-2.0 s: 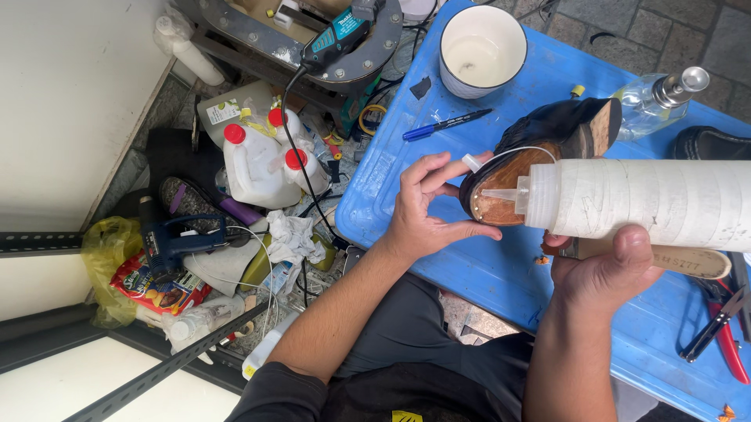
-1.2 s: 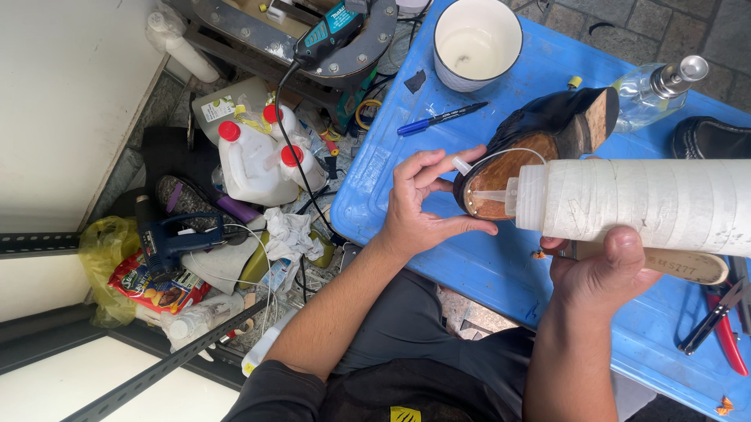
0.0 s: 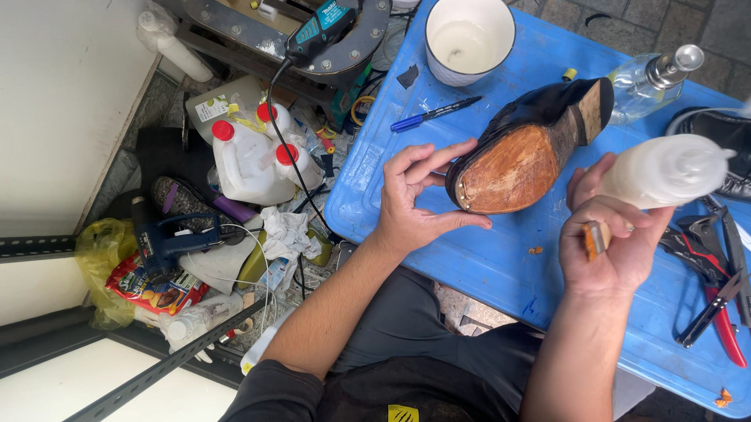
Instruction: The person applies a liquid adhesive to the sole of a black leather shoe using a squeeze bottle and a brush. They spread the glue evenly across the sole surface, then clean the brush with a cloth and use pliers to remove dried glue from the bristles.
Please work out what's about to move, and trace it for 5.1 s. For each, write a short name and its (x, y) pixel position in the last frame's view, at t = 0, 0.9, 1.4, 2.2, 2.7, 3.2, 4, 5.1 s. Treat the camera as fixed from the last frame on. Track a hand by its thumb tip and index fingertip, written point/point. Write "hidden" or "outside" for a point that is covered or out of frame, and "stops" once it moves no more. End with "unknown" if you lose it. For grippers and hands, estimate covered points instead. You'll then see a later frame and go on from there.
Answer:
wooden-handled brush: (593, 239) (583, 230) (533, 261) (521, 265) (531, 259) (528, 251) (525, 267) (537, 247)
left hand: (485, 224)/(432, 151) (490, 227)/(442, 160) (493, 227)/(447, 164) (488, 224)/(445, 168) (491, 225)/(445, 166) stops
right hand: (686, 185)/(593, 160) (561, 225)/(574, 220) (495, 245)/(524, 239) (484, 248)/(509, 240) (494, 244)/(522, 233) (490, 234)/(516, 227) (490, 246)/(506, 244) (501, 217)/(524, 218)

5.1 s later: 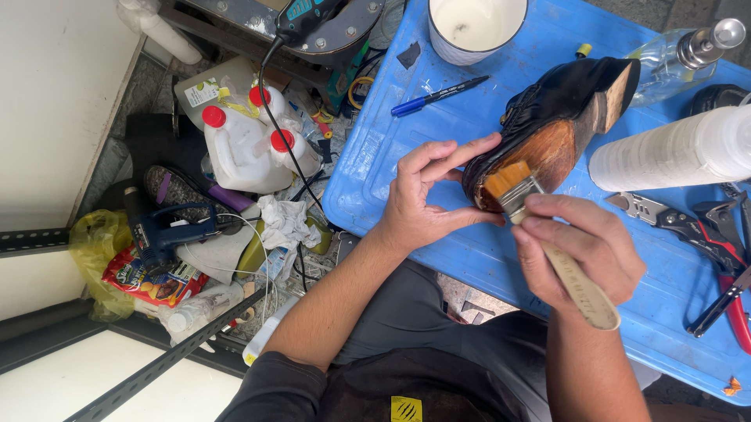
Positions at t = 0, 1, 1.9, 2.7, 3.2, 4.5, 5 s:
wooden-handled brush: (552, 246) (537, 258) (547, 271) (535, 260) (537, 264) (545, 263) (547, 277)
right hand: (512, 213)/(538, 215) (503, 234)/(519, 237) (511, 235)/(526, 245) (500, 228)/(514, 240) (500, 231)/(516, 241) (506, 241)/(525, 243) (512, 242)/(527, 252)

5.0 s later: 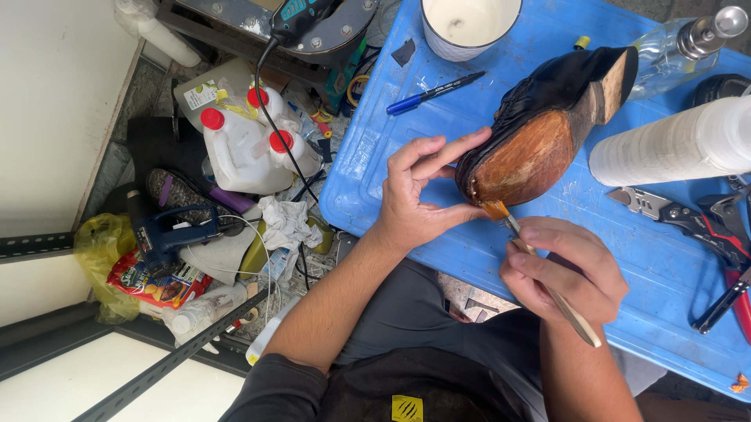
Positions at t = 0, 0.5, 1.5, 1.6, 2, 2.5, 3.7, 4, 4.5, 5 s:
black leather shoe with brown sole: (546, 124) (549, 125) (555, 142) (564, 144) (589, 178) (536, 159) (539, 145) stops
white squeeze bottle: (675, 143) (675, 143) (675, 143) (675, 143) (675, 143) (675, 143) (690, 213) (685, 217) (676, 260) (699, 212)
wooden-handled brush: (542, 272) (579, 224) (680, 238) (677, 238) (667, 233) (649, 248) (734, 275) (724, 281) (708, 318) (691, 269)
left hand: (493, 210)/(439, 147) (499, 218)/(446, 149) (503, 257)/(500, 203) (525, 282)/(500, 195) (644, 123)/(632, 31) (548, 83)/(531, 64) (522, 63)/(501, 59) stops
right hand: (507, 236)/(522, 246) (541, 213)/(590, 202) (680, 238)/(667, 232) (686, 236)/(660, 236) (702, 236)/(656, 227) (712, 216)/(657, 218) (681, 229)/(711, 209) (674, 240)/(705, 220) (665, 275)/(696, 245) (719, 239)/(682, 216)

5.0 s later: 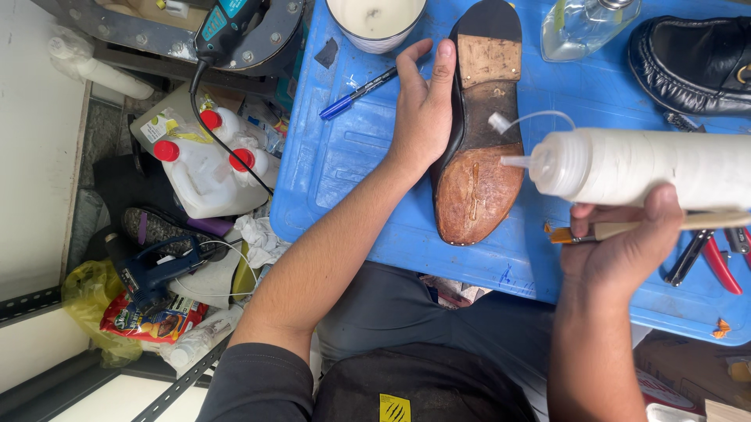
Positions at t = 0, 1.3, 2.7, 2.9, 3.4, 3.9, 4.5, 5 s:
black leather shoe with brown sole: (482, 123) (459, 146) stops
white squeeze bottle: (645, 168) (642, 85) stops
wooden-handled brush: (645, 227) (638, 203) (608, 213) (568, 240) (554, 243) (635, 214) (577, 219) (559, 206)
left hand: (445, 47)/(428, 41) (424, 117)/(365, 103) (423, 124)/(349, 91) (426, 125)/(350, 93) stops
right hand: (665, 194)/(631, 174) (671, 198)/(641, 190) (580, 208)/(594, 201) (552, 225)/(571, 231) (540, 224)/(553, 227) (609, 208)/(625, 203) (553, 201)/(571, 197) (539, 193)/(556, 193)

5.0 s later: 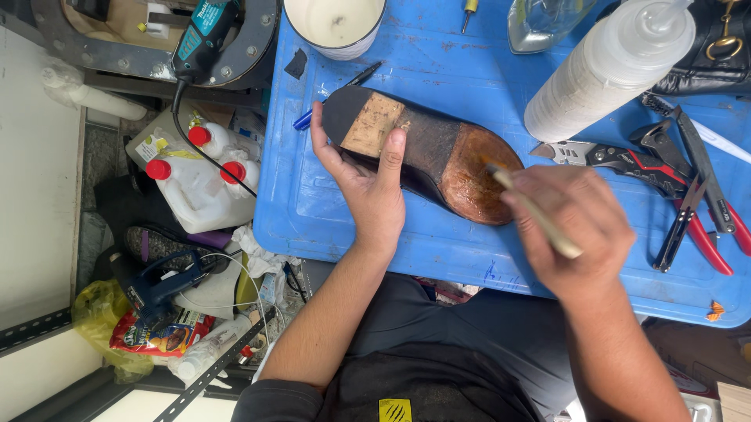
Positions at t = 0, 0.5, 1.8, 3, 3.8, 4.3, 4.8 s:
wooden-handled brush: (528, 206) (504, 231) (528, 210) (554, 216) (529, 161) (531, 157) (594, 163)
right hand: (509, 194)/(523, 193) (480, 227)/(488, 209) (515, 227)/(505, 202) (527, 214)/(526, 198) (505, 174)/(507, 161) (509, 165)/(511, 155) (556, 161)/(562, 153)

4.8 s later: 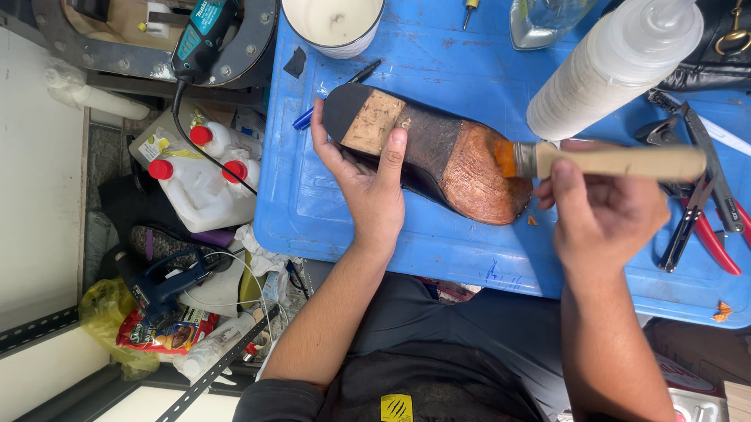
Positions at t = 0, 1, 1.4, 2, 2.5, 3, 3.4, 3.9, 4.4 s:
black leather shoe with brown sole: (427, 150) (428, 153) (436, 150) (413, 155) (373, 125) (341, 104) (359, 112) stops
wooden-handled brush: (598, 161) (635, 207) (650, 196) (660, 197) (618, 195) (592, 209) (476, 216) (416, 195) (424, 191)
crumpled white cloth: (259, 254) (259, 254) (259, 254) (259, 254) (259, 254) (259, 254) (259, 254) (280, 247) (268, 275)
left hand: (399, 132)/(319, 103) (400, 135)/(319, 105) (408, 129)/(338, 80) (385, 200)/(365, 117) (361, 188)/(301, 105) (326, 169)/(237, 91) (268, 189)/(221, 147) (293, 252)/(271, 255) (259, 278)/(248, 283)
right hand: (559, 159)/(565, 150) (611, 201)/(609, 193) (653, 201)/(642, 191) (655, 205)/(643, 200) (610, 202)/(600, 196) (582, 211)/(583, 211) (471, 220)/(467, 220) (416, 197)/(411, 201) (424, 193)/(416, 193)

